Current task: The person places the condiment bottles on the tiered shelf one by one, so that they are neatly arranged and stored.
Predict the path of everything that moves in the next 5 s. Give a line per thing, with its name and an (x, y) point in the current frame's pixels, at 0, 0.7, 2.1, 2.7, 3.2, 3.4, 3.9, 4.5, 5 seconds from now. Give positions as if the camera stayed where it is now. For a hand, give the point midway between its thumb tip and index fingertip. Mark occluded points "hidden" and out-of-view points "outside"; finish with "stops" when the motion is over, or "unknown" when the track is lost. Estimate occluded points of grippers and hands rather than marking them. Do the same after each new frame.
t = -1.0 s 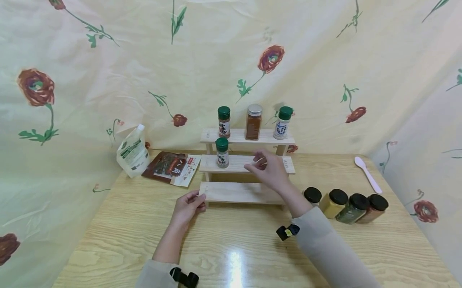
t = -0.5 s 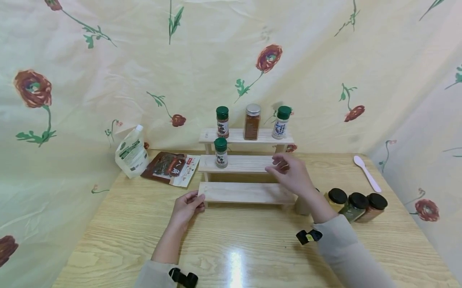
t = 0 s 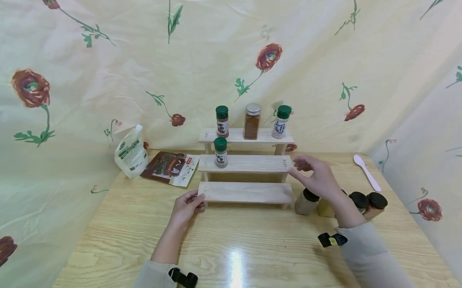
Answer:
black-lidded jar of gray spice: (306, 202) (308, 202) (310, 189) (300, 169) (289, 161) (284, 159) (271, 155) (257, 153) (251, 152)
right hand: (298, 166) (316, 190) (320, 183) (311, 160) (300, 152) (295, 151) (279, 147) (263, 145) (257, 143)

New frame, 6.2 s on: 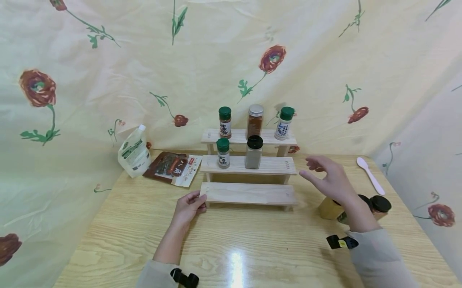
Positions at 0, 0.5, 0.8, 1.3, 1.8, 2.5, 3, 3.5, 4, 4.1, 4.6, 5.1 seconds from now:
black-lidded jar of yellow spice: (330, 209) (330, 209) (330, 209) (332, 205) (334, 205) (329, 182) (319, 169) (312, 158) (296, 155) (293, 154) (287, 154) (286, 153)
right hand: (310, 166) (325, 175) (334, 183) (343, 198) (344, 200) (340, 175) (331, 162) (323, 150) (305, 147) (301, 147) (294, 146) (294, 145)

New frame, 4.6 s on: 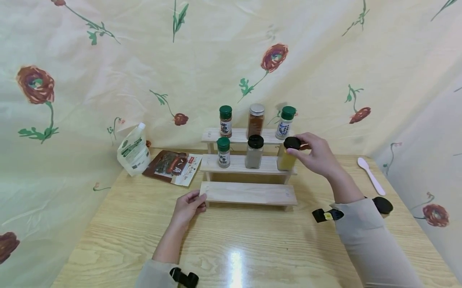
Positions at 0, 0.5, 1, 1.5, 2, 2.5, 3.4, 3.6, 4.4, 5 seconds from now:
black-lidded jar of green herbs: (352, 215) (352, 215) (352, 215) (352, 215) (352, 215) (354, 212) (351, 209) (349, 203) (321, 189) (298, 185)
right hand: (296, 146) (295, 145) (314, 156) (333, 172) (349, 186) (363, 201) (364, 199) (362, 196) (333, 183) (309, 180)

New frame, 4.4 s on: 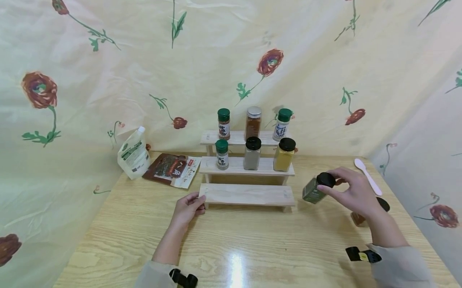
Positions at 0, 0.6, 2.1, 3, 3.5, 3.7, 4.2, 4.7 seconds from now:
black-lidded jar of green herbs: (317, 188) (295, 185) (254, 186) (235, 183) stops
right hand: (329, 183) (305, 180) (258, 181) (240, 177) (264, 185) (274, 185) (296, 184) (329, 181)

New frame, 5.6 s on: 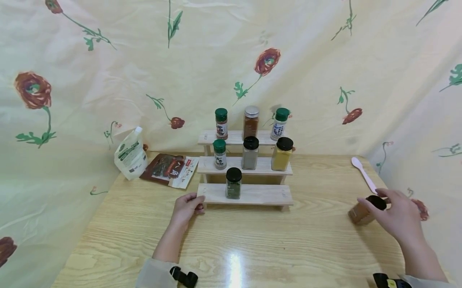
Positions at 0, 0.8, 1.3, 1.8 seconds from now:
black-lidded jar of red-brown spice: (365, 211) (358, 208) (342, 192) (319, 181)
right hand: (375, 195) (371, 202) (356, 185) (330, 174)

